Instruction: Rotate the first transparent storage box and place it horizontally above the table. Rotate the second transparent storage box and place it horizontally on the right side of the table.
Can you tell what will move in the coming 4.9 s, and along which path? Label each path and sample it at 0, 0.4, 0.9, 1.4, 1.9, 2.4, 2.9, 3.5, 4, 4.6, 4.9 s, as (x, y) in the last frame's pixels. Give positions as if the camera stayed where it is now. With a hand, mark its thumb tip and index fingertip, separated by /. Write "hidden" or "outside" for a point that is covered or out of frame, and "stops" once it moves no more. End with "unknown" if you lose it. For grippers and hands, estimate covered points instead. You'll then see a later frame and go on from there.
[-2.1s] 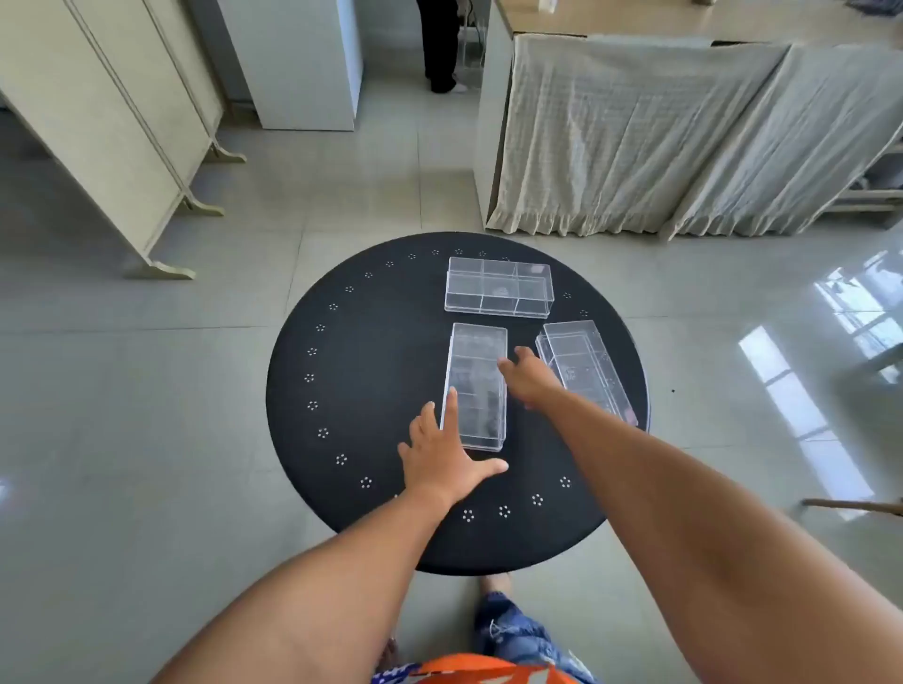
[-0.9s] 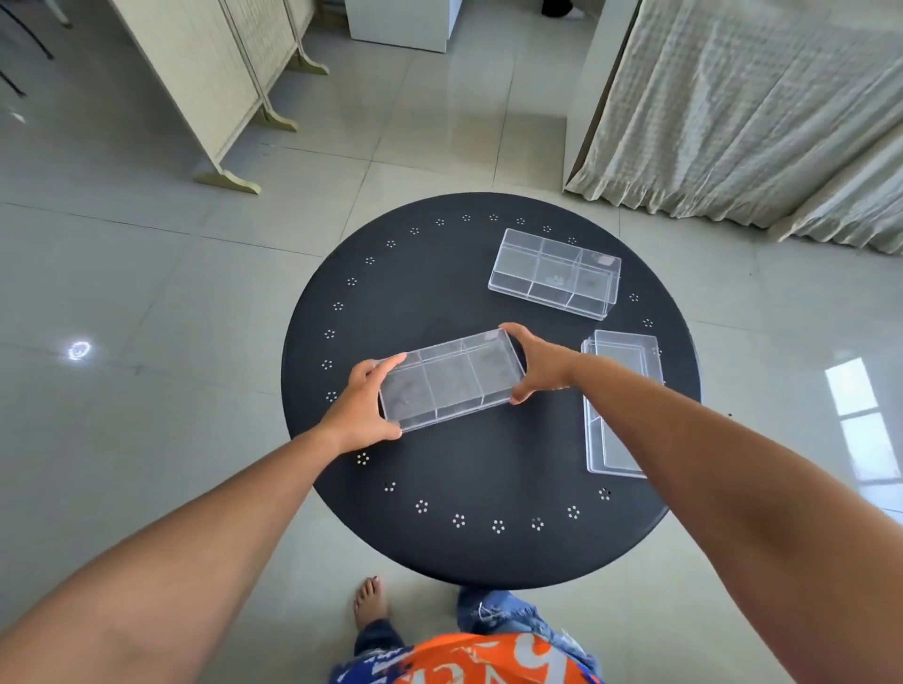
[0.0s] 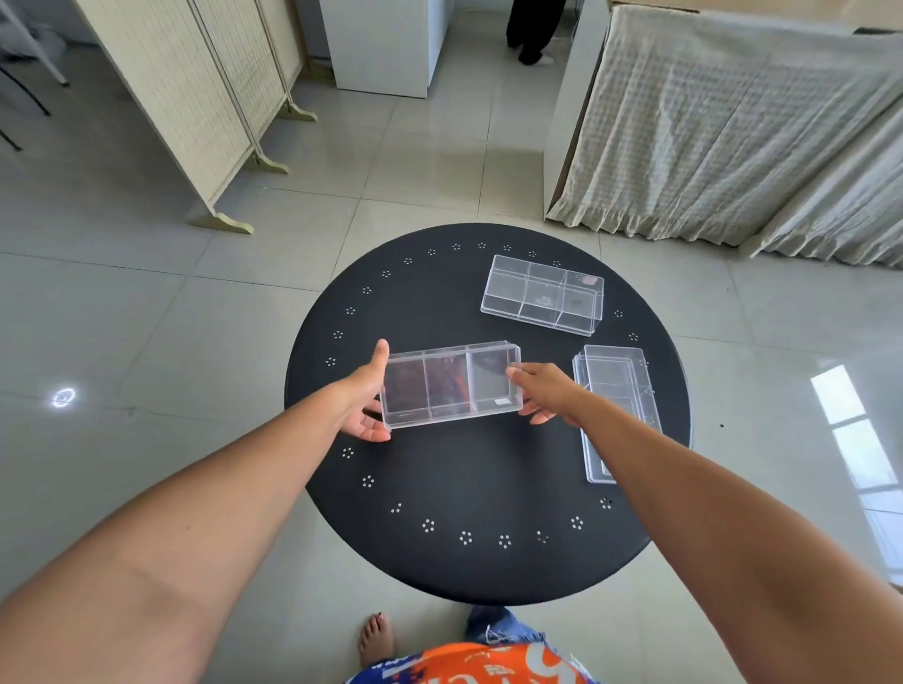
clear plastic compartment box: (618, 409) (618, 409) (618, 409) (618, 409) (641, 413) (654, 391) (631, 377) (612, 389) stops
left hand: (387, 341)/(398, 398) (391, 396)/(389, 402) (392, 401)/(388, 398) (487, 356)/(500, 342) (613, 369)/(597, 334) (626, 333)/(608, 318) (590, 353)/(549, 328) (582, 367)/(554, 363) (525, 310)/(509, 268) (493, 319)/(508, 256) (503, 299)/(499, 258)
right hand: (509, 371)/(506, 372) (516, 387)/(516, 407) (522, 398)/(517, 414) (581, 421)/(609, 396) (602, 466)/(648, 440) (707, 408)/(679, 427) (699, 351)/(668, 399) (667, 381)/(667, 410) (627, 342)/(662, 313) (581, 337)/(588, 274) (588, 314)/(590, 277)

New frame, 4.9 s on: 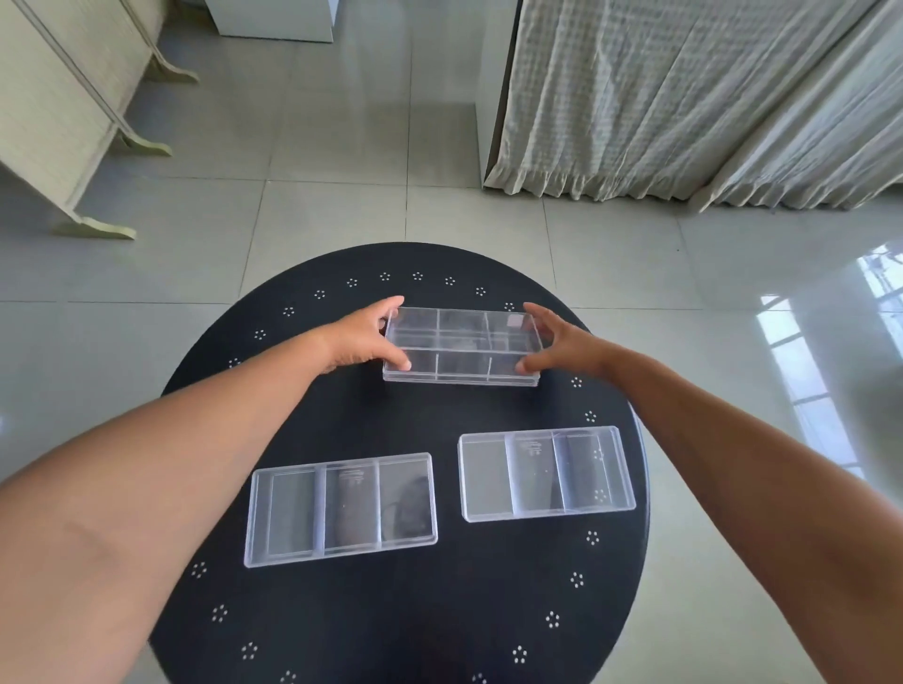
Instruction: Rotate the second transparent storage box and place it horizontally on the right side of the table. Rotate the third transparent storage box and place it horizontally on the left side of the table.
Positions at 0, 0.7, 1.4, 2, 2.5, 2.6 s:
left hand: (409, 366)/(404, 300) (412, 302)/(399, 338) (394, 356)/(386, 365) (354, 381)/(359, 367) (280, 493)/(248, 459) (281, 511)/(255, 484)
right hand: (520, 369)/(521, 310) (510, 340)/(512, 337) (517, 334)/(522, 360) (536, 347)/(541, 323) (431, 461)/(437, 425) (425, 482)/(440, 439)

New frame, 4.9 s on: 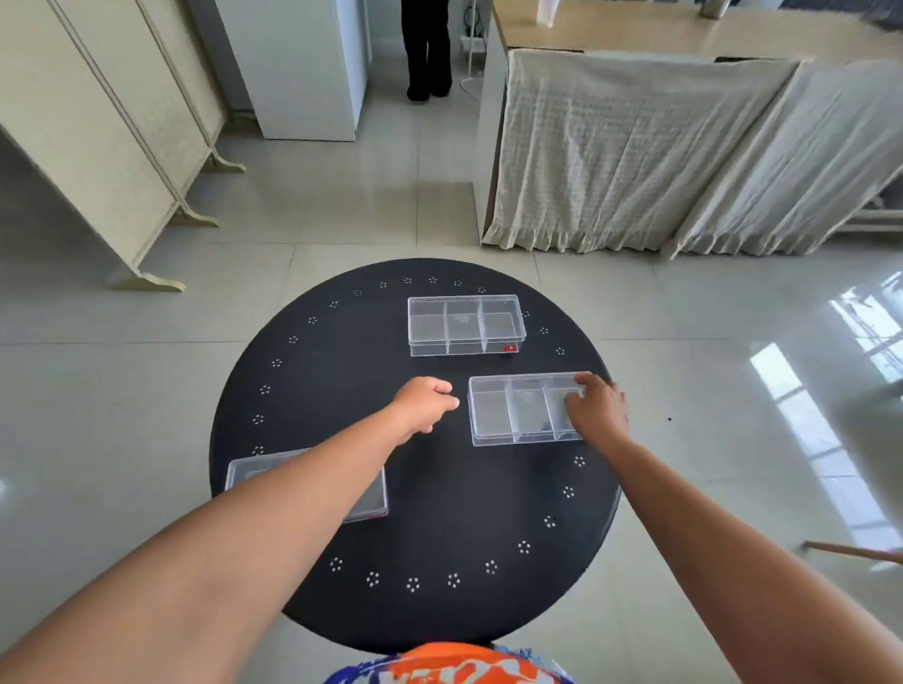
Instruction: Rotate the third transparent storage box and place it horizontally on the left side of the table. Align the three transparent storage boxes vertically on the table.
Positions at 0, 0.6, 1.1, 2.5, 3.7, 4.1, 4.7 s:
clear plastic compartment box: (532, 408) (554, 408) (425, 376) (321, 397) (331, 396) stops
clear plastic compartment box: (466, 324) (466, 324) (466, 324) (466, 324) (479, 318) (418, 305) (328, 319)
left hand: (455, 403)/(450, 389) (498, 412)/(495, 397) (366, 376)/(363, 363) (261, 393)/(239, 375) (436, 321)/(433, 321) (364, 317)/(369, 313) (276, 340)/(268, 332)
right hand: (577, 400)/(578, 380) (608, 420)/(590, 412) (490, 391)/(472, 385) (391, 399)/(383, 390) (531, 336)/(515, 328) (475, 319)/(457, 313) (390, 329)/(373, 320)

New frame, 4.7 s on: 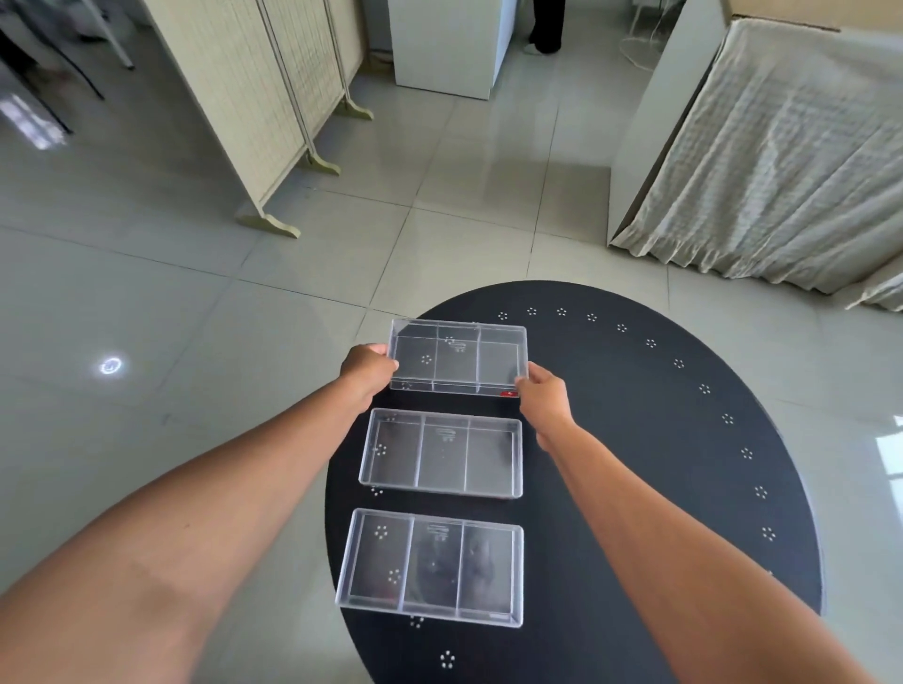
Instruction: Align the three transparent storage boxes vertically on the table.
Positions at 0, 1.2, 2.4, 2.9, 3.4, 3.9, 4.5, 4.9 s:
clear plastic compartment box: (432, 567) (432, 567) (432, 567) (432, 567) (432, 567) (432, 567) (431, 552) (432, 547)
clear plastic compartment box: (443, 453) (440, 452) (448, 434) stops
left hand: (394, 366)/(384, 350) (376, 439)/(357, 413) (384, 444)/(376, 421) (382, 439)/(376, 415) (380, 439)/(375, 415) (381, 436)/(374, 413) (368, 542)/(348, 502) (360, 563)/(354, 535)
right hand: (526, 383)/(506, 364) (511, 450)/(530, 438) (524, 447)/(508, 441) (524, 445)/(509, 442) (523, 446)/(505, 444) (521, 443)/(513, 448) (498, 556)/(500, 541) (506, 575)/(494, 569)

